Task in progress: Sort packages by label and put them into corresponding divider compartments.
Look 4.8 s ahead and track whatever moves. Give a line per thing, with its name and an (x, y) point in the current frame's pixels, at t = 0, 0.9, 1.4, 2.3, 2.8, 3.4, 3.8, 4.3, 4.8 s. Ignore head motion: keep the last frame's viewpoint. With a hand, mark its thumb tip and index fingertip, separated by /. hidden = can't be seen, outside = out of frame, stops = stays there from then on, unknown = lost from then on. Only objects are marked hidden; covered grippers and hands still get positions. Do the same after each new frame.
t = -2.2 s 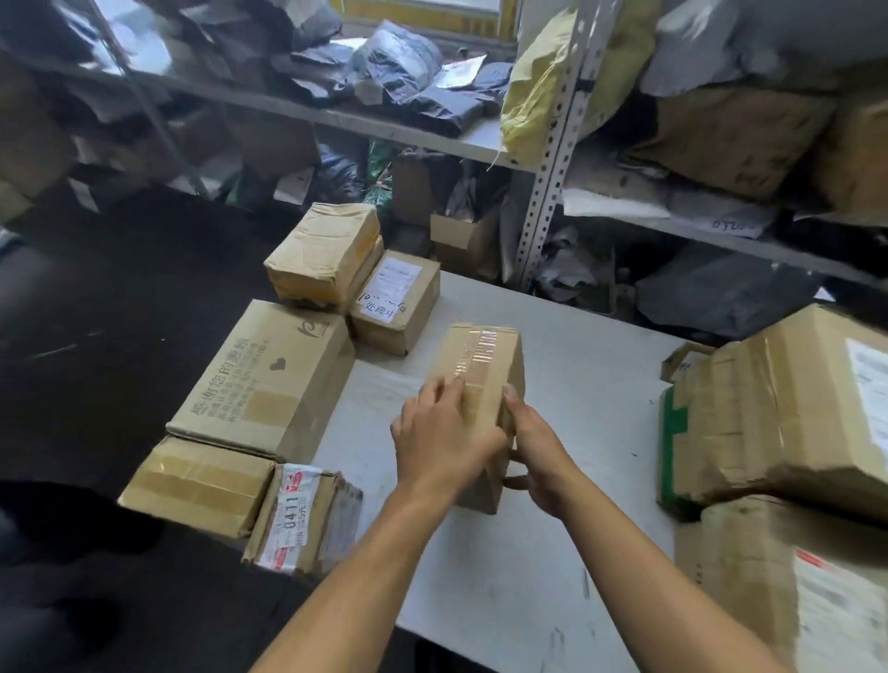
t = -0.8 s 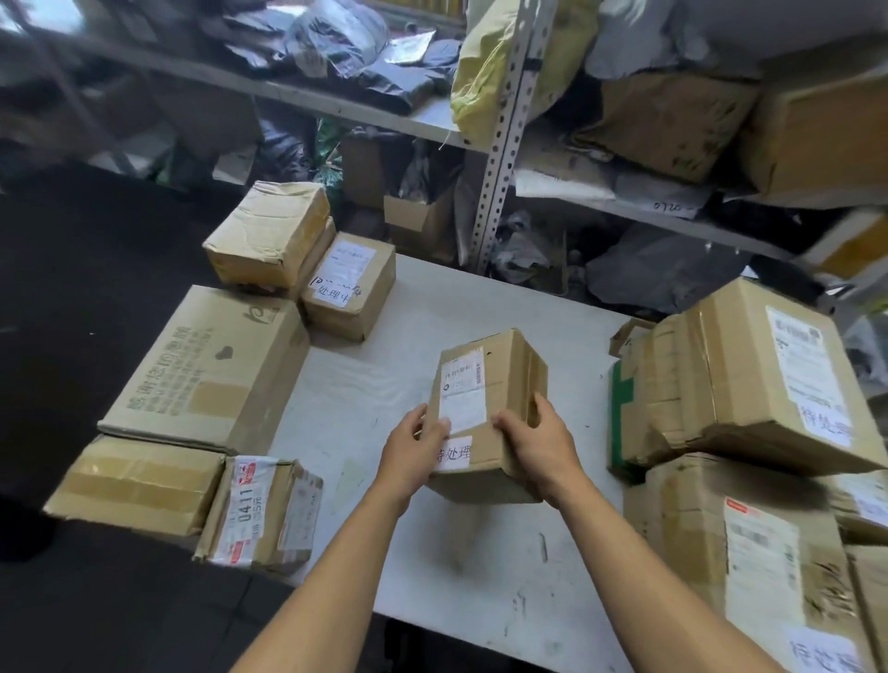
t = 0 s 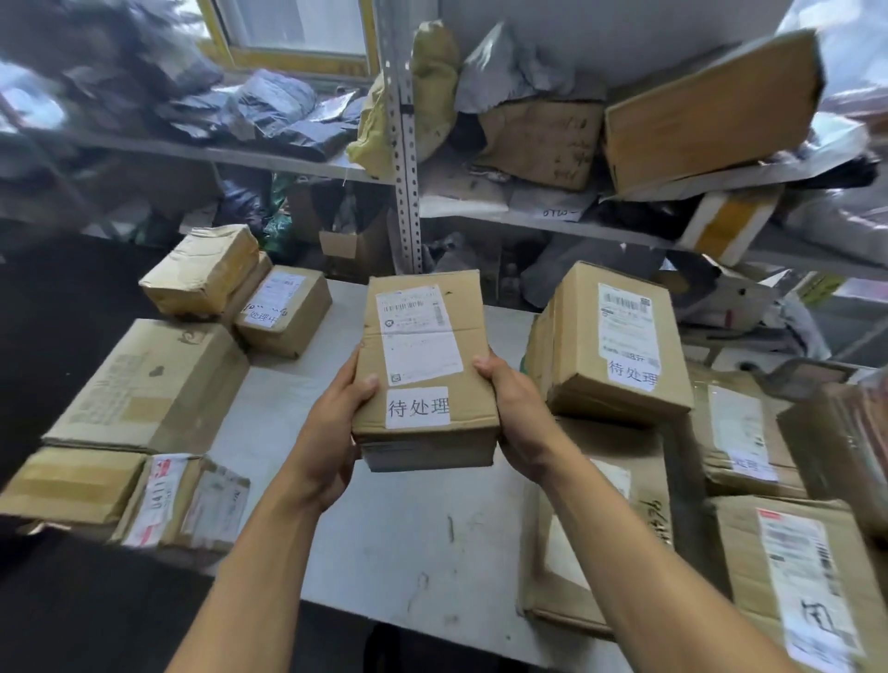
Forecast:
large cardboard box labeled 待处理: (423, 368) (652, 441) (648, 532) (633, 502) (628, 504) stops
small box with red-white tape labeled 已完成: (183, 504) (183, 504) (183, 504) (183, 504) (183, 504) (183, 504) (183, 504) (203, 484) (219, 502)
left hand: (376, 377)/(381, 339) (608, 462)/(584, 370) (631, 563)/(586, 477) (614, 520)/(581, 455) (591, 513)/(576, 456) (406, 467)/(398, 413) (179, 400)/(178, 375) (194, 493)/(174, 456) (168, 500)/(151, 457)
right hand: (473, 357)/(449, 356) (797, 465)/(709, 451) (772, 563)/(697, 528) (729, 539)/(698, 483) (730, 542)/(699, 482) (516, 445)/(528, 341) (264, 364)/(290, 316) (201, 477)/(232, 444) (204, 478)/(220, 454)

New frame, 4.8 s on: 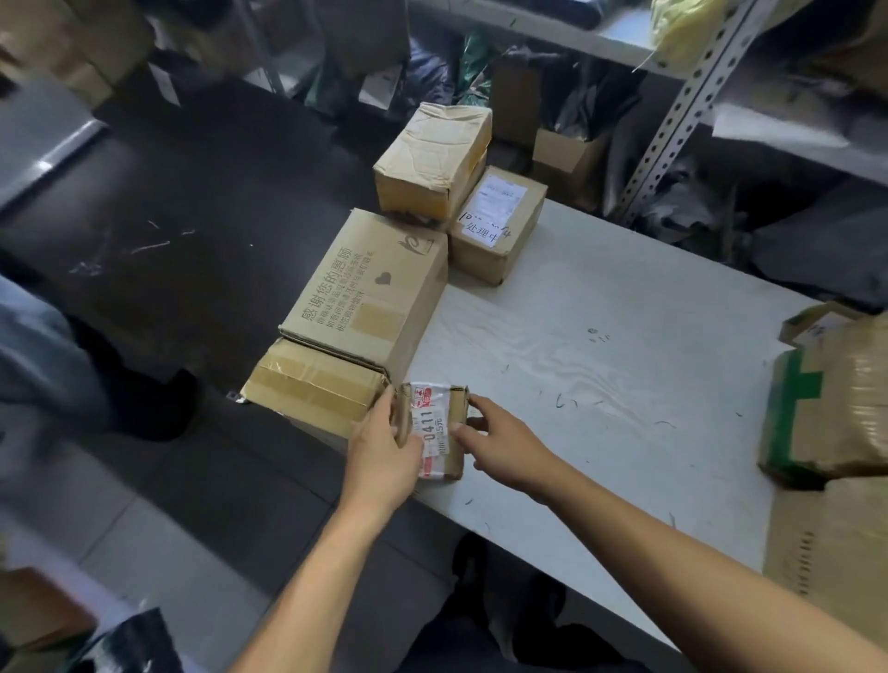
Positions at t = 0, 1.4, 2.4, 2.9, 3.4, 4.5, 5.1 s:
small box with red-white tape labeled 已完成: (431, 432) (538, 399) (885, 348) outside outside outside outside
left hand: (414, 433)/(393, 380) (539, 386)/(512, 360) outside outside outside outside outside
right hand: (455, 421)/(456, 392) (624, 396)/(624, 392) outside outside unknown

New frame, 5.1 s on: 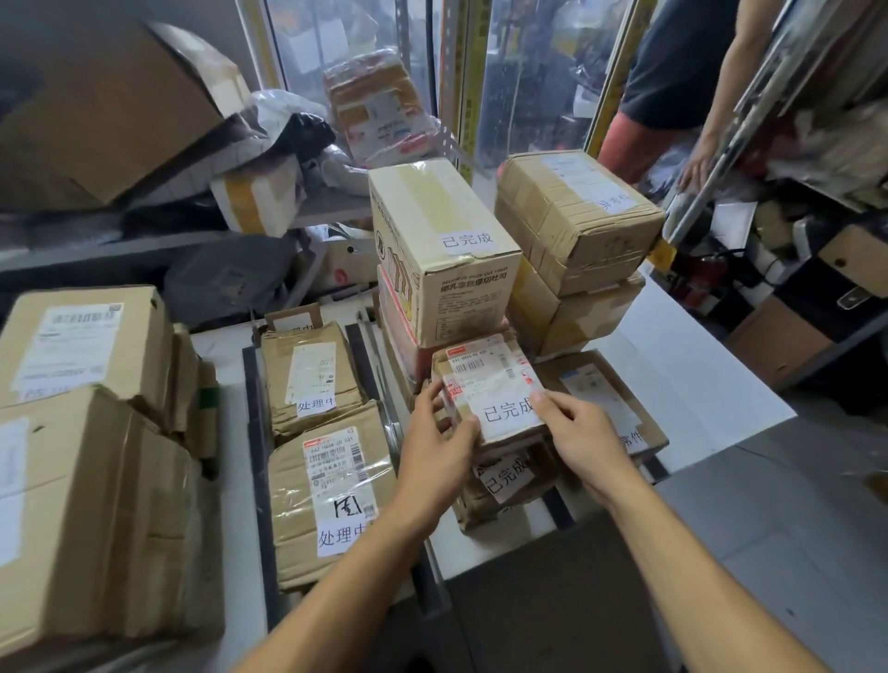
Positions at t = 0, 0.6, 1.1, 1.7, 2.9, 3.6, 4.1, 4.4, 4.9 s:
left hand: (472, 411)/(445, 368) (459, 409)/(429, 372) (360, 367)/(342, 322) outside outside outside outside outside outside
right hand: (533, 393)/(520, 395) (536, 390)/(541, 373) (418, 362)/(431, 316) outside outside outside outside outside outside

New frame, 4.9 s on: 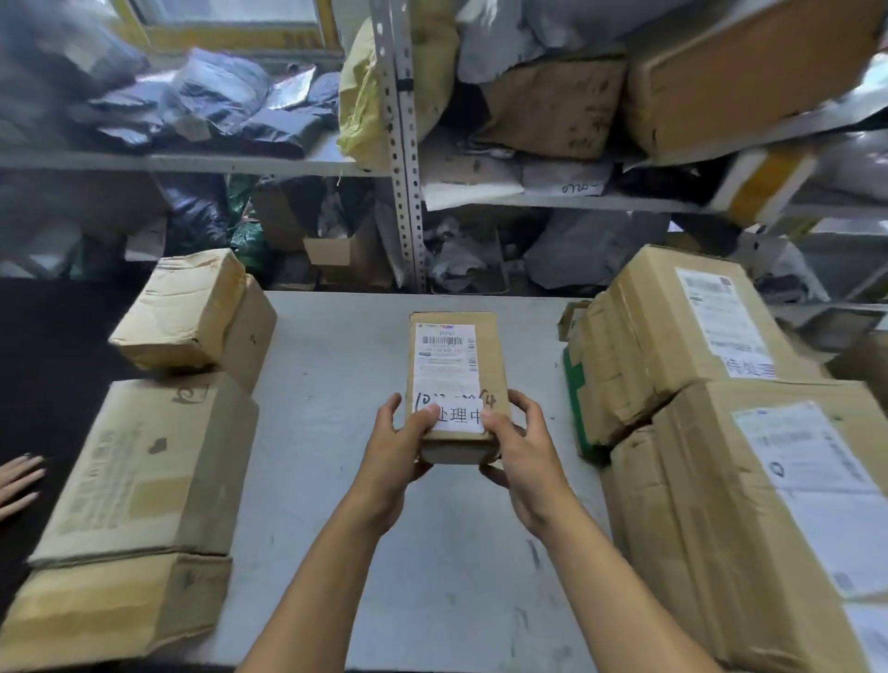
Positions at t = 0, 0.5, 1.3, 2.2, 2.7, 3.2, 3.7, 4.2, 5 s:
narrow cardboard box labeled 处理中: (457, 384) (581, 344) outside (818, 370) (849, 376) (842, 375) stops
worn box with orange tape labeled 异常件: (182, 308) (182, 308) (182, 308) (182, 308) (182, 308) (182, 308) (182, 308) (182, 308) (201, 300)
left hand: (433, 409)/(411, 392) (581, 384)/(562, 365) outside (881, 389)/(847, 387) outside/(824, 348) outside (741, 377)/(712, 334) (343, 565)/(318, 538) (159, 307)/(131, 299)
right hand: (481, 412)/(493, 391) (672, 386)/(685, 357) outside outside/(877, 382) outside outside (825, 406)/(800, 324) (412, 563)/(400, 501) (227, 374)/(225, 357)

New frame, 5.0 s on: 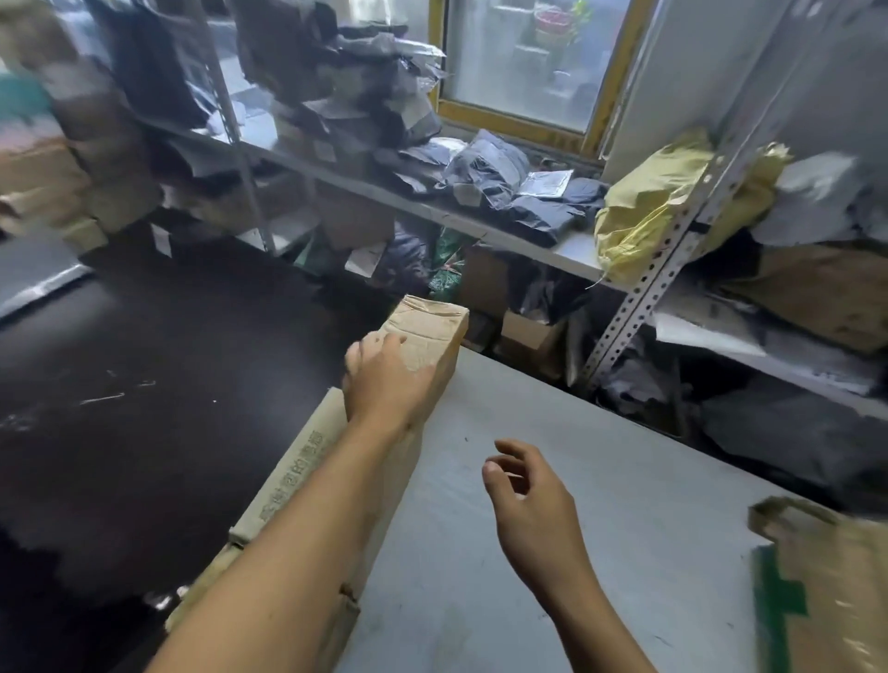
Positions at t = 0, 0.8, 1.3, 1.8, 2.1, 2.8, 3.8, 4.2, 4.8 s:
worn box with orange tape labeled 异常件: (423, 343) (516, 364) (634, 505) (730, 584) outside hidden hidden hidden hidden
left hand: (428, 356)/(401, 335) (519, 375)/(524, 376) (656, 555)/(639, 518) outside outside unknown
right hand: (489, 459)/(492, 440) (592, 455)/(596, 440) (774, 610)/(744, 581) outside outside unknown

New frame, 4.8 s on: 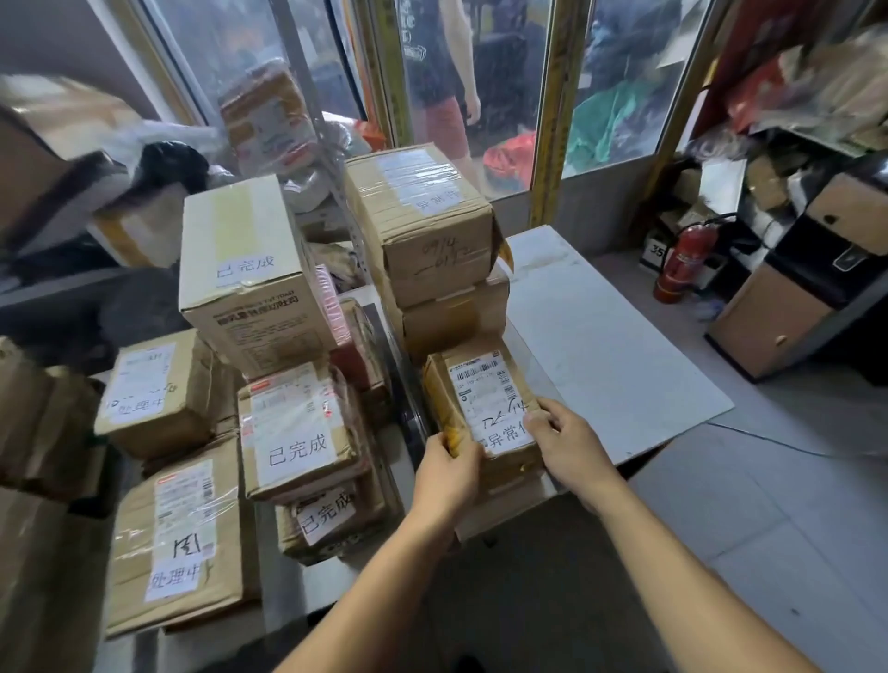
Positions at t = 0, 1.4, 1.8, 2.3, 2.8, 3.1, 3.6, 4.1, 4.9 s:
worn box with orange tape labeled 异常件: (486, 411) (258, 518) hidden hidden hidden hidden hidden hidden hidden
left hand: (478, 441)/(459, 433) (59, 445)/(63, 411) outside outside outside outside outside outside outside
right hand: (525, 412)/(517, 401) (107, 424)/(140, 348) outside outside outside outside outside outside outside

